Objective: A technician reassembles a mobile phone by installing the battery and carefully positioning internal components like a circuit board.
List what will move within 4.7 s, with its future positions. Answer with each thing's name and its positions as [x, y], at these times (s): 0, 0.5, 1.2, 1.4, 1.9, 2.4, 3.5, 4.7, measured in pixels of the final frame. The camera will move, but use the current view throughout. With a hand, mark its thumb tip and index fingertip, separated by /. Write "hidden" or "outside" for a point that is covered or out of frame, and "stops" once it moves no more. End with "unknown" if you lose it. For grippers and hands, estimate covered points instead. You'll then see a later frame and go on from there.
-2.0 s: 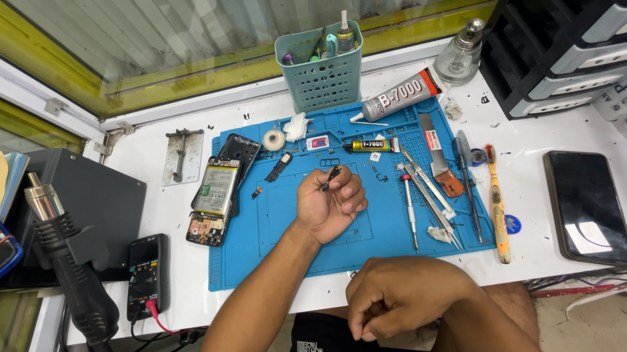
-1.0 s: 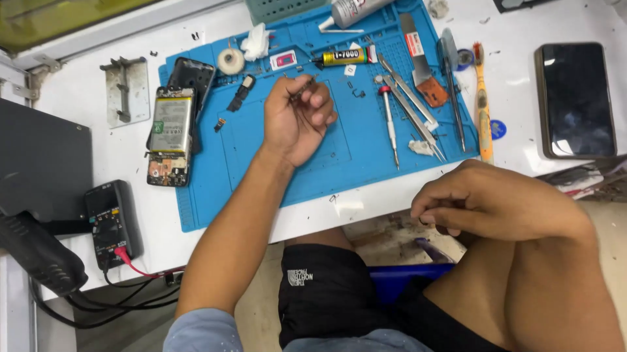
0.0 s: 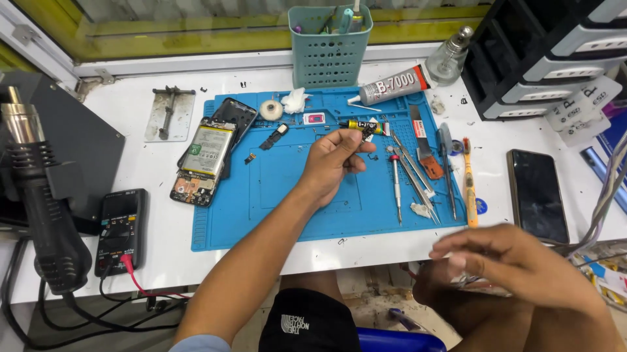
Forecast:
small black circuit board: [365, 133] [377, 139] [368, 141] [367, 143] [366, 148] [360, 150] [368, 138] [389, 163]
metal circuit board holder with spring clamp: [169, 115] [169, 115] [169, 115] [169, 115] [169, 115] [169, 115] [172, 111] [336, 183]
left hand: [357, 134]/[363, 137] [374, 147]/[367, 136] [352, 127]/[364, 136] [352, 126]/[362, 143] [353, 127]/[360, 150] [353, 126]/[358, 153] [160, 114]/[150, 113] [327, 189]/[320, 190]
right hand: [452, 259]/[432, 257] [392, 142]/[384, 129] [381, 148]/[378, 135] [378, 152]/[375, 140] [372, 157]/[373, 147] [361, 165]/[361, 135] [357, 150]/[382, 129] [396, 176]/[397, 176]

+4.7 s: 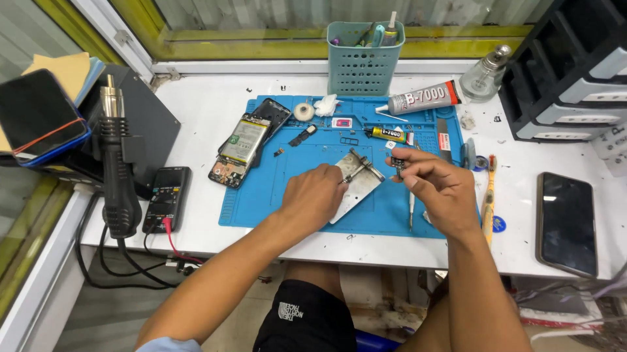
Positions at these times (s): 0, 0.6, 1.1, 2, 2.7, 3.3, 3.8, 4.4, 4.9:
small black circuit board: [398, 165] [417, 205] [387, 201] [370, 192] [370, 196] stops
metal circuit board holder with spring clamp: [353, 183] [372, 196] [364, 194] [356, 185] [352, 175] stops
left hand: [341, 185]/[335, 186] [362, 190]/[355, 186] [357, 187]/[352, 183] [366, 202]/[357, 197] [358, 200]/[355, 209] [357, 202]/[346, 212] stops
right hand: [403, 178]/[403, 178] [409, 215]/[416, 195] [397, 203]/[393, 193] [381, 193]/[377, 189] [383, 192]/[374, 192] [385, 193]/[375, 193] [388, 192]/[375, 188] [387, 198]/[373, 189] [386, 200]/[373, 190]

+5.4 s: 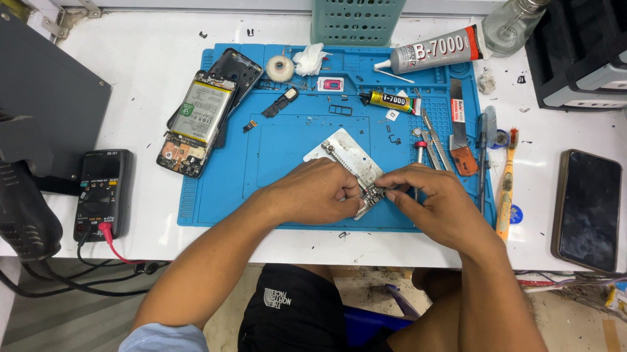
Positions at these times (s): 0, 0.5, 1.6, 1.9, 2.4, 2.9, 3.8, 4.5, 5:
right hand: [392, 194]/[376, 182] [391, 196]/[377, 183] [395, 199]/[377, 184] [396, 198]/[378, 174] [389, 184]/[381, 169] [389, 188]/[381, 175] stops

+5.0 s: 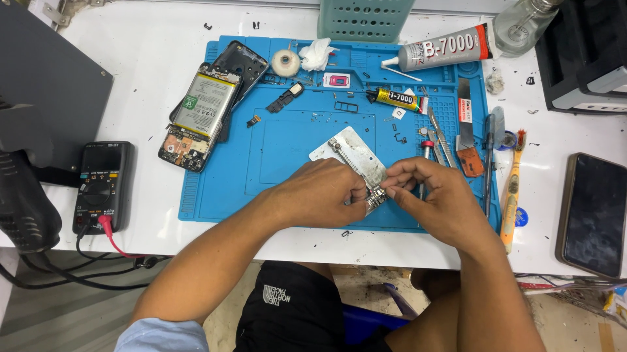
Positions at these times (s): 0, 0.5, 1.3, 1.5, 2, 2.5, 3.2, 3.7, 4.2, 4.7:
right hand: [392, 194]/[385, 176] [391, 192]/[385, 175] [391, 188]/[383, 175] [391, 188]/[385, 176] [390, 192]/[383, 179] [384, 180]/[368, 169] [386, 182]/[364, 172] [387, 182]/[362, 171] [385, 184]/[357, 181] [387, 181]/[364, 184]

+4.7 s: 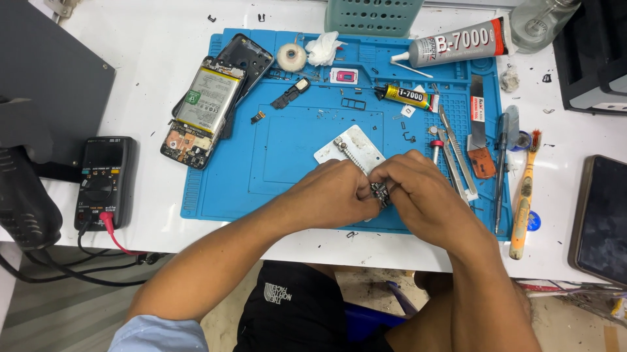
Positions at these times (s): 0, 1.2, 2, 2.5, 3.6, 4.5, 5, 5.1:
left hand: [377, 205]/[360, 217] [378, 204]/[360, 218] [376, 205]/[361, 218] [376, 206]/[362, 218] [379, 206]/[374, 187] [375, 200]/[376, 192] [378, 197]/[384, 193] [378, 197]/[384, 192]
right hand: [396, 183]/[371, 185] [393, 183]/[372, 187] [406, 201]/[372, 188] [405, 188]/[375, 186] [399, 191]/[375, 187] [401, 190]/[383, 186] [400, 188]/[386, 191] [401, 188]/[387, 193]

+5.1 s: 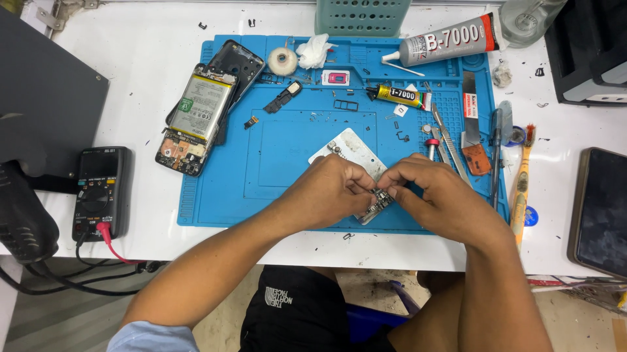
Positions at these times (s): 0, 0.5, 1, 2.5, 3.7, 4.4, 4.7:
left hand: [372, 197]/[378, 192] [380, 214]/[371, 193] [371, 205]/[362, 193] [375, 216]/[363, 187] [374, 213]/[367, 192] stops
right hand: [394, 188]/[380, 193] [393, 190]/[380, 194] [389, 193]/[375, 193] [385, 193]/[371, 194] [385, 191]/[370, 196] [389, 191]/[364, 182] [386, 195]/[365, 179]

